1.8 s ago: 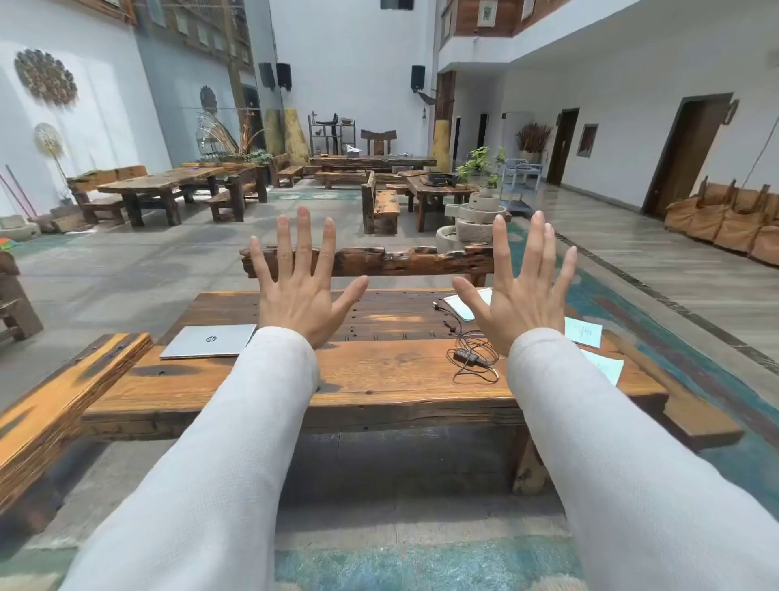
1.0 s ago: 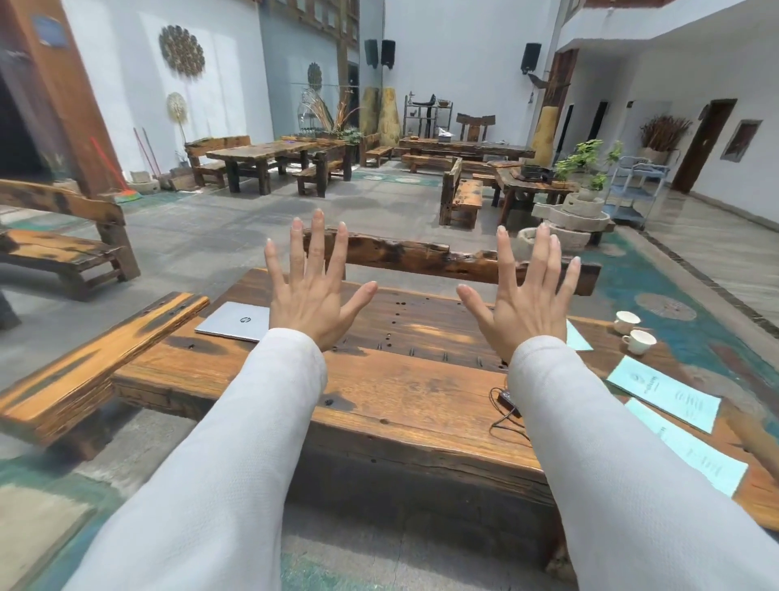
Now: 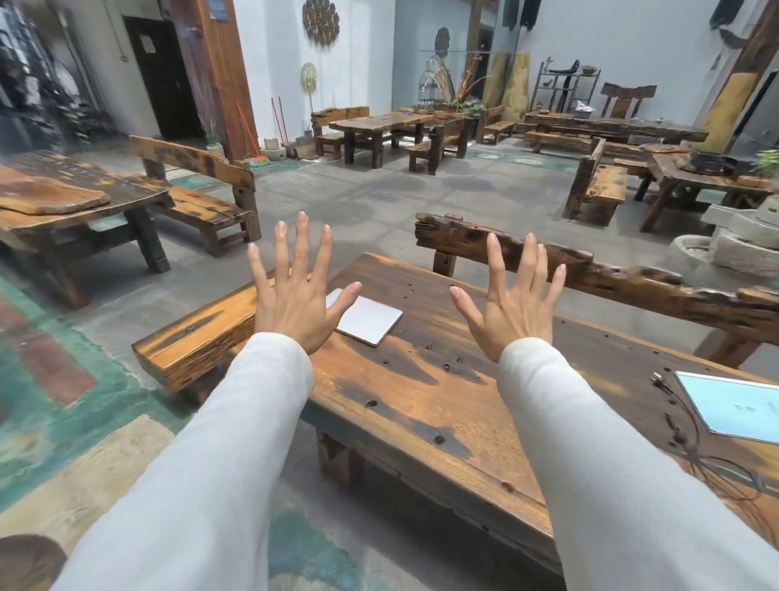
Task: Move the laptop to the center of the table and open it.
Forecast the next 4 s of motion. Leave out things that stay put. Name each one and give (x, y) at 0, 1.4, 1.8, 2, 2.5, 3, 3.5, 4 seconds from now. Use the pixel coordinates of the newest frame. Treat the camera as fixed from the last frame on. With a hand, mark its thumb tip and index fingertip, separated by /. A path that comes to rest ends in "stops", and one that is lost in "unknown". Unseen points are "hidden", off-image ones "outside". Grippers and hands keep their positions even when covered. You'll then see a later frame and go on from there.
left hand: (354, 282)/(322, 229) (311, 254)/(291, 231) (307, 252)/(292, 236) (308, 247)/(298, 234) (304, 285)/(307, 280) (323, 286)/(318, 301) (326, 296)/(324, 301) (323, 301)/(324, 305)
right hand: (458, 287)/(496, 238) (370, 250)/(387, 229) (362, 252)/(380, 238) (359, 253)/(377, 241) (359, 281)/(379, 276) (372, 306)/(393, 310) (381, 316)/(391, 328) (378, 311)/(385, 316)

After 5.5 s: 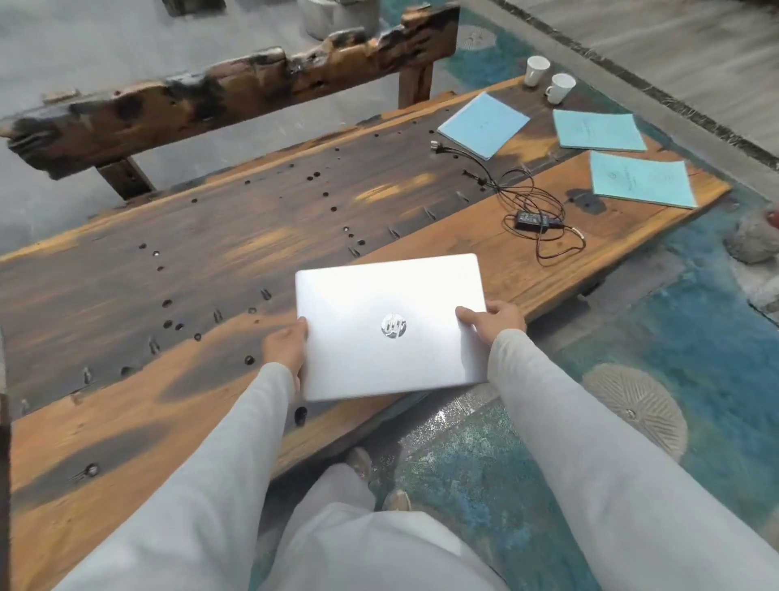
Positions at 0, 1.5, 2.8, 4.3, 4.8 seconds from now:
silver HP laptop: (392, 327) (463, 214) (440, 207) (426, 224) (426, 224)
left hand: (303, 319)/(310, 331) (398, 217)/(402, 221) (392, 210)/(387, 217) (381, 226)/(380, 240) (383, 230)/(381, 240)
right hand: (457, 310)/(473, 308) (515, 186)/(529, 187) (474, 183)/(482, 181) (456, 199)/(466, 199) (458, 200)/(465, 200)

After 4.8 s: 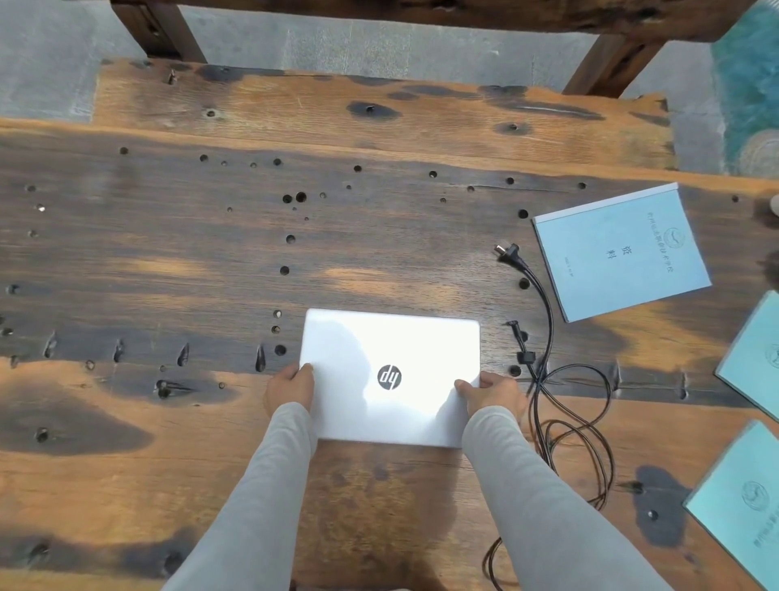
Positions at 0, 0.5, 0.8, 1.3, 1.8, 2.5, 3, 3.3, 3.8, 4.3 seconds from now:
left hand: (305, 368)/(305, 368) (300, 377)/(304, 381) (296, 408)/(299, 405) (310, 403)/(299, 413) (282, 388)/(297, 405) (305, 425)/(294, 416) (353, 495)/(344, 444) (351, 491)/(353, 441) (342, 473)/(345, 425) (346, 467)/(342, 422)
right hand: (457, 380)/(471, 381) (462, 387)/(473, 395) (458, 421)/(471, 422) (452, 416)/(475, 422) (482, 397)/(475, 412) (465, 419)/(464, 435) (405, 423)/(398, 433) (407, 426)/(398, 441) (407, 424)/(398, 440) (413, 411)/(401, 423)

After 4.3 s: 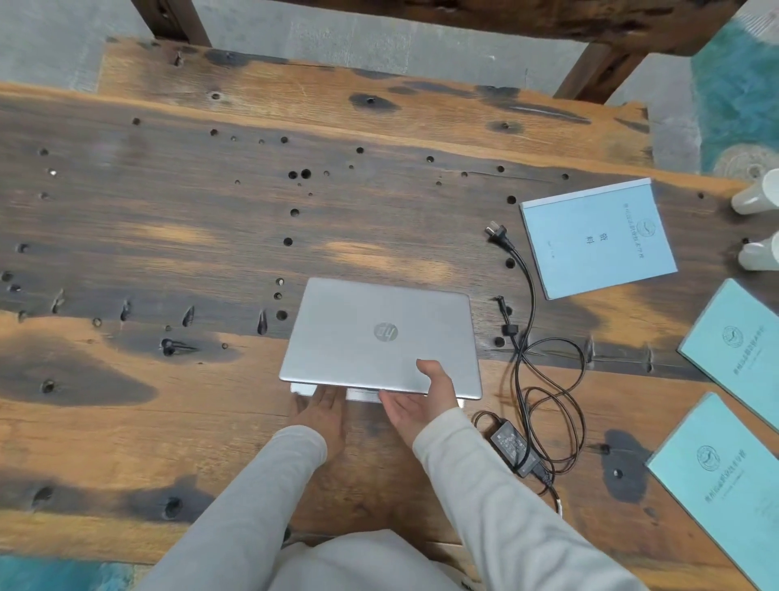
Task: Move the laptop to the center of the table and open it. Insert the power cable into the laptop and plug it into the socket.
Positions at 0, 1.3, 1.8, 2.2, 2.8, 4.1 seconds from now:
silver HP laptop: (385, 340) (385, 301) stops
left hand: (342, 421)/(338, 382) (326, 425)/(338, 378) (329, 424)/(339, 379) (333, 395)/(331, 356) (328, 408)/(331, 361) (522, 348)/(507, 316)
right hand: (407, 360)/(395, 375) (450, 167)/(442, 196) (454, 164)/(442, 198) (461, 197)/(448, 216) (470, 358)/(491, 332) (558, 331)/(559, 320)

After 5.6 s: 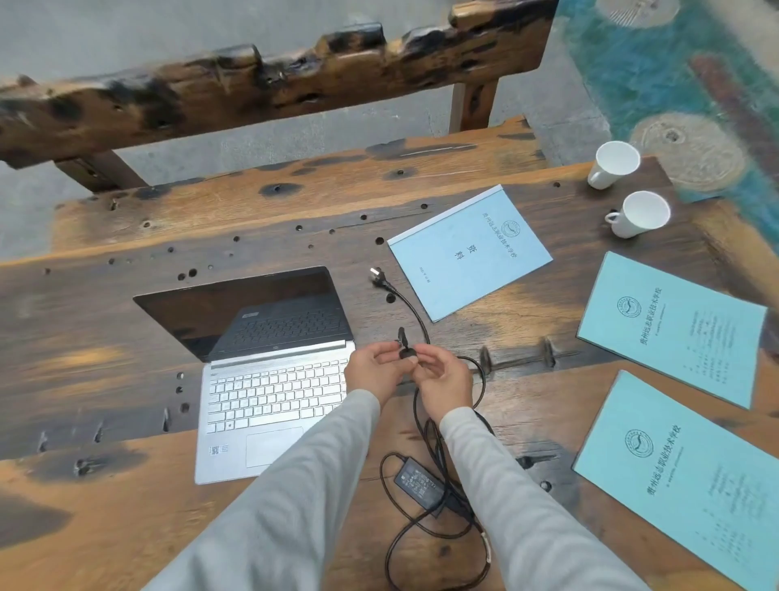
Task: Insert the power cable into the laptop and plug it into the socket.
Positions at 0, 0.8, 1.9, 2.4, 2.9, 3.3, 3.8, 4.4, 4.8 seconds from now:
black power cable with adapter: (431, 457) (423, 474) (424, 461) (416, 471) (443, 428) (447, 422) (447, 420) stops
left hand: (415, 362)/(400, 347) (399, 360)/(392, 349) (353, 376)/(351, 367) (334, 386)/(346, 366) (334, 378)/(343, 365) (337, 378)/(345, 356) stops
right hand: (412, 369)/(413, 351) (407, 384)/(396, 367) (380, 350)/(384, 347) (370, 353)/(372, 354) (366, 348)/(368, 346) (368, 349)/(367, 349) (367, 353)/(366, 347) (365, 352)/(365, 351) (362, 357)/(362, 354)

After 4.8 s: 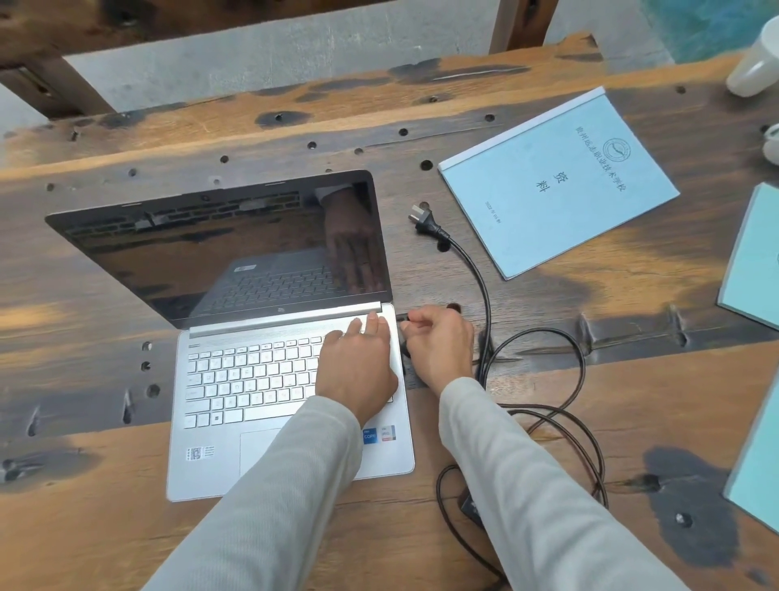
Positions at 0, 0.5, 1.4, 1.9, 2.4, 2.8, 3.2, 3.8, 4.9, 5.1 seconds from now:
black power cable with adapter: (521, 412) (526, 416) (501, 476) (513, 501) outside outside outside hidden outside outside
left hand: (373, 360)/(374, 320) (378, 364)/(375, 317) (398, 366)/(404, 328) (473, 380)/(478, 349) (491, 451)/(518, 413) outside unknown
right hand: (407, 326)/(406, 322) (406, 325)/(406, 322) (460, 335)/(485, 347) (464, 336)/(460, 331) (538, 277)/(500, 294) (557, 349)/(526, 352) unknown

